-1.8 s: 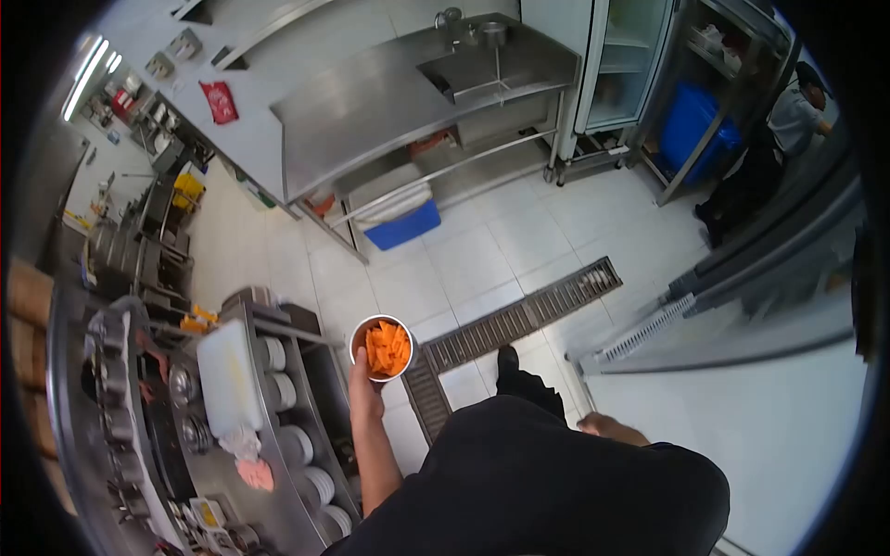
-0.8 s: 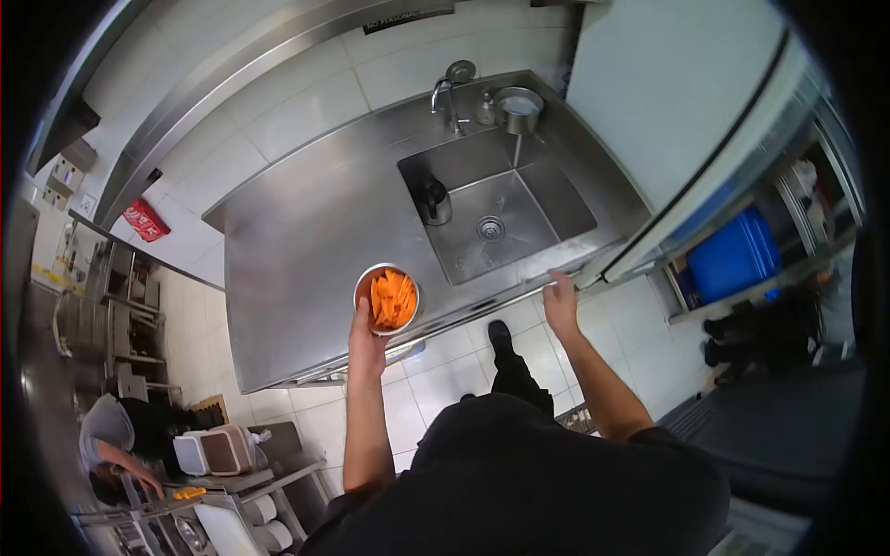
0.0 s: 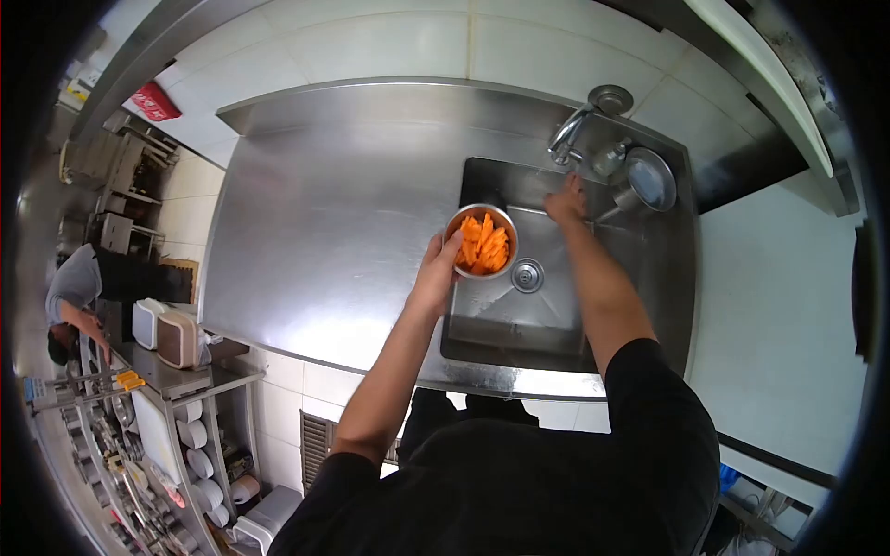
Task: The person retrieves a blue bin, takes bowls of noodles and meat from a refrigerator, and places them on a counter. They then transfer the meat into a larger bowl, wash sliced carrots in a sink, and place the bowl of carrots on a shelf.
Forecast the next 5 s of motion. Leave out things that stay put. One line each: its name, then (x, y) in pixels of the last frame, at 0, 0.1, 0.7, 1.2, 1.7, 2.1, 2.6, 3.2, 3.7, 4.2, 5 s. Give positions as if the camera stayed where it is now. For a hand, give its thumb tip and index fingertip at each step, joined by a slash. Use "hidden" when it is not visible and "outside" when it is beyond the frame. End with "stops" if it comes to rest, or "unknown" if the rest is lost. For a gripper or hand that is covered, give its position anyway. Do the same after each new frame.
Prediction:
small steel bowl of sliced carrots: (481, 242) (497, 221) (525, 186) (533, 190) (522, 206) (550, 180) (543, 200) (542, 192) (537, 188) (529, 185) (498, 189)
left hand: (457, 233)/(455, 229) (477, 212)/(472, 214) (513, 193)/(502, 183) (492, 181)/(485, 183) (524, 179)/(528, 169) (522, 156)/(540, 162) (540, 168)/(544, 184) (529, 166)/(533, 167) (551, 191)/(530, 164) (515, 160)/(512, 165) (482, 180)/(487, 181)
right hand: (552, 196)/(574, 176) (551, 194)/(572, 177) (557, 189)/(554, 183) (555, 184)/(546, 185) (529, 184)/(518, 175) (567, 167)/(560, 163) (554, 172)/(544, 174) (522, 209)/(545, 172) (497, 202)/(526, 177) (507, 202)/(523, 171) (567, 162)/(581, 160)

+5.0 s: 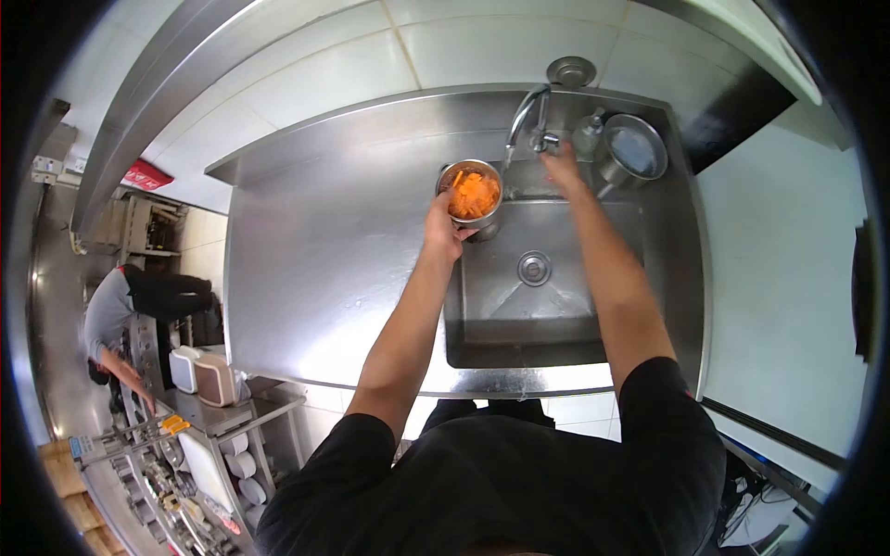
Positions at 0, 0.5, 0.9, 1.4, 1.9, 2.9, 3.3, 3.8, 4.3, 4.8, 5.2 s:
small steel bowl of sliced carrots: (470, 195) (453, 225) (461, 251) (423, 318) (388, 366) (302, 527) outside outside outside outside outside
chrome faucet handle: (551, 142) (551, 142) (555, 146) (551, 144) (552, 144) outside hidden hidden hidden hidden hidden
left hand: (450, 190)/(459, 189) (433, 225)/(439, 220) (448, 258)/(447, 240) (408, 326)/(414, 308) (374, 377)/(377, 356) (290, 538)/(295, 520) outside/(303, 553) outside outside outside outside
right hand: (540, 149)/(556, 142) (543, 151)/(551, 150) (528, 218)/(530, 201) (549, 158)/(548, 153) (554, 151)/(551, 151) (316, 534)/(302, 523) outside outside outside outside outside

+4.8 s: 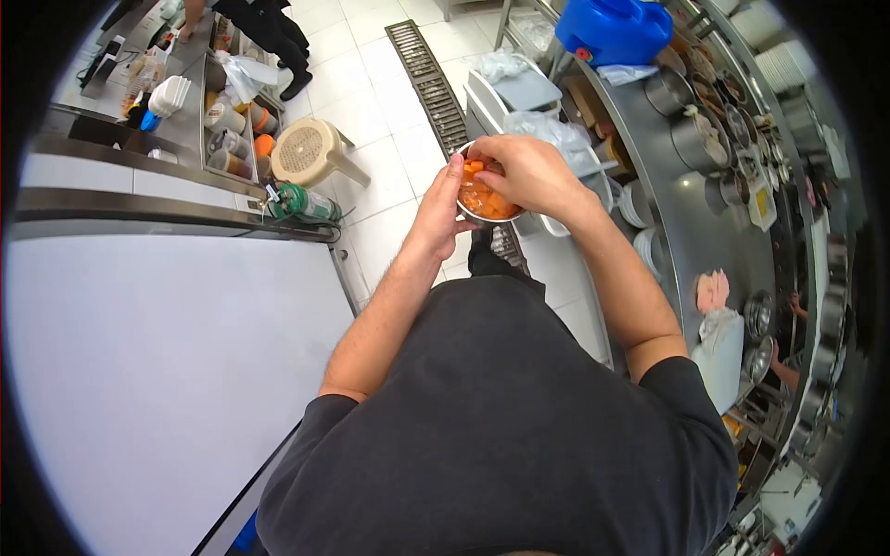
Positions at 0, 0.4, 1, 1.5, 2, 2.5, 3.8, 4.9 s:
small steel bowl of sliced carrots: (488, 183) (475, 76) (416, 4) outside outside outside outside outside
left hand: (455, 158)/(473, 162) (436, 56)/(455, 68) outside/(403, 3) outside outside outside outside outside
right hand: (486, 173)/(481, 161) (471, 39)/(463, 38) outside outside outside outside outside outside

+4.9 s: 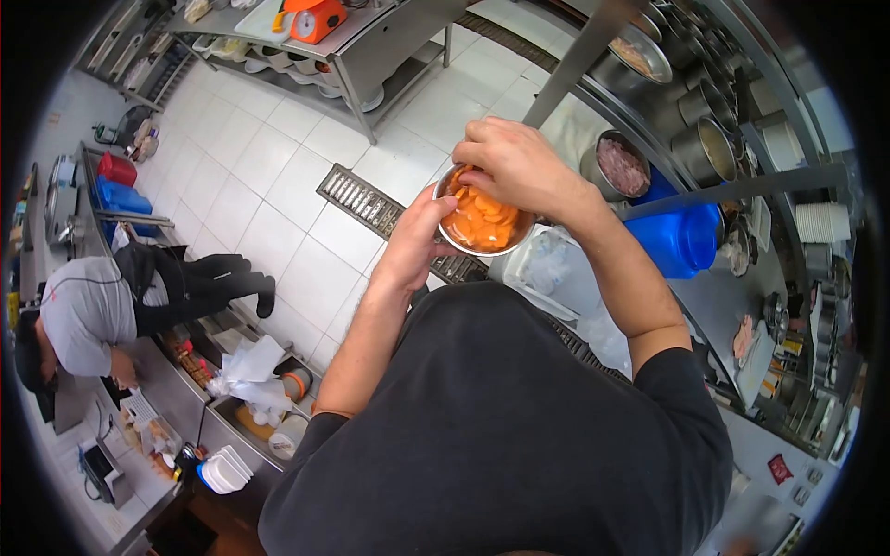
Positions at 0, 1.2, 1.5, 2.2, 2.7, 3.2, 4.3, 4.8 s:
small steel bowl of sliced carrots: (484, 208) (472, 193) (473, 193) (474, 190) (476, 192) (481, 196) (507, 205) (609, 163)
carved carrot slice: hidden (499, 143) (500, 141) (502, 136) (503, 139) (495, 169) hidden hidden
left hand: (450, 198)/(461, 182) (437, 185)/(452, 178) (438, 186)/(453, 180) (441, 182)/(454, 176) (444, 184)/(455, 176) (449, 191)/(460, 184) (477, 196)/(482, 182) (444, 190)/(455, 182)
right hand: (468, 177)/(467, 161) (539, 135)/(514, 145) (540, 133)/(512, 141) (546, 129)/(515, 138) (545, 131)/(515, 139) (529, 152)/(510, 159) (525, 255)/(539, 240) (604, 225)/(625, 211)

